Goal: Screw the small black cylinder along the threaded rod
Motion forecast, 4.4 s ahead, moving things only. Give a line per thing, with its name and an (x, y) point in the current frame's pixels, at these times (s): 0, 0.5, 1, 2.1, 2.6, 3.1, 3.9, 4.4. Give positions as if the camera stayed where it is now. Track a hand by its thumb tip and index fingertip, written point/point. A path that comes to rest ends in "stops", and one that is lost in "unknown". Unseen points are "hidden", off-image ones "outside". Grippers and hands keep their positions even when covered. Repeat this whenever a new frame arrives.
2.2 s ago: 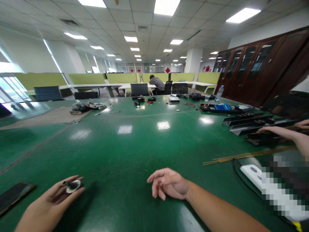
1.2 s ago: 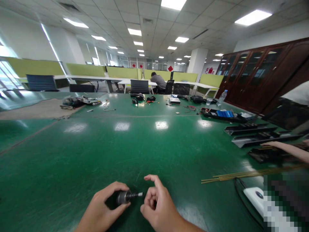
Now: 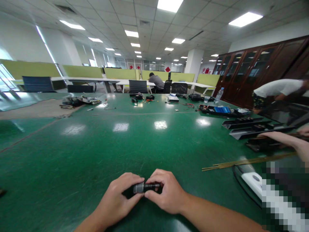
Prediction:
gray metal motor with threaded rod: (139, 188) (140, 188) (138, 187) (136, 188) (135, 186) (135, 186) (132, 184) (132, 183)
small black cylinder: (149, 186) (150, 185) (148, 185) (148, 185) (150, 183) (151, 182) (153, 180) (154, 179)
left hand: (140, 192)/(144, 181) (140, 192)/(143, 180) (139, 191)/(143, 179) (136, 190)/(141, 179) (134, 189)/(140, 178) (134, 189)/(139, 177) (133, 187)/(138, 176) (132, 187)/(137, 176)
right hand: (148, 195)/(146, 189) (148, 190)/(144, 187) (148, 190)/(145, 187) (147, 190)/(147, 188) (149, 187)/(148, 186) (150, 186)/(149, 185) (151, 184)/(151, 183) (151, 183)/(152, 183)

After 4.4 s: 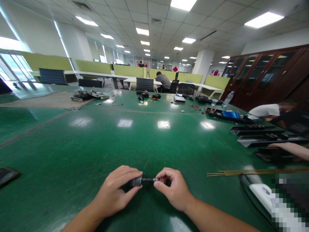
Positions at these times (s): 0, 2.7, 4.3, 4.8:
small black cylinder: (158, 180) (150, 190) hidden hidden
right hand: (156, 183)/(156, 183) (153, 189)/(147, 194) (147, 209)/(143, 205) (147, 211)/(143, 206)

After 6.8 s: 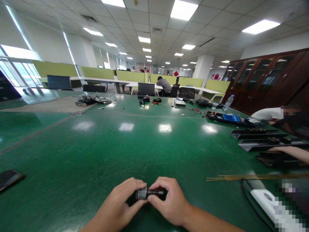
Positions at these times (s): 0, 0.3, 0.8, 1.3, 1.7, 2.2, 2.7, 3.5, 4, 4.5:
gray metal motor with threaded rod: (142, 194) (142, 194) (142, 194) (140, 194) (140, 194) (140, 194) (140, 194) (138, 193) (137, 191) (135, 190)
left hand: (141, 200)/(145, 188) (142, 198)/(145, 186) (142, 200)/(145, 187) (140, 199)/(144, 188) (140, 199)/(144, 187) (140, 200)/(144, 189) (140, 198)/(145, 190) (137, 196)/(142, 188) (136, 194)/(140, 185) (135, 193)/(139, 184)
right hand: (151, 197)/(150, 194) (151, 197)/(150, 194) (151, 199)/(151, 196) (151, 198)/(151, 197) (151, 198)/(151, 197) (151, 199)/(151, 197) (149, 197)/(151, 197) (150, 195)/(151, 195) (150, 192)/(152, 193) (152, 191)/(152, 191)

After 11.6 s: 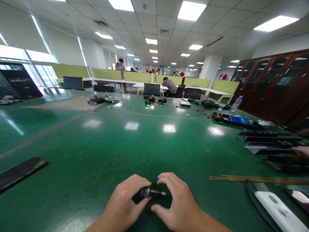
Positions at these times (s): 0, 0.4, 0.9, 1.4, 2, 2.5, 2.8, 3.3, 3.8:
left hand: (146, 194)/(152, 185) (148, 197)/(155, 188) (148, 199)/(155, 189) (149, 199)/(155, 190) (147, 199)/(154, 192) (148, 199)/(154, 191) (147, 200)/(154, 191) (146, 198)/(153, 189) (145, 196)/(152, 187)
right hand: (158, 208)/(159, 185) (158, 205)/(154, 193) (156, 200)/(153, 197) (156, 199)/(154, 198) (157, 201)/(155, 199) (157, 201)/(155, 200) (157, 201)/(155, 200) (157, 200)/(156, 199) (158, 197)/(156, 197)

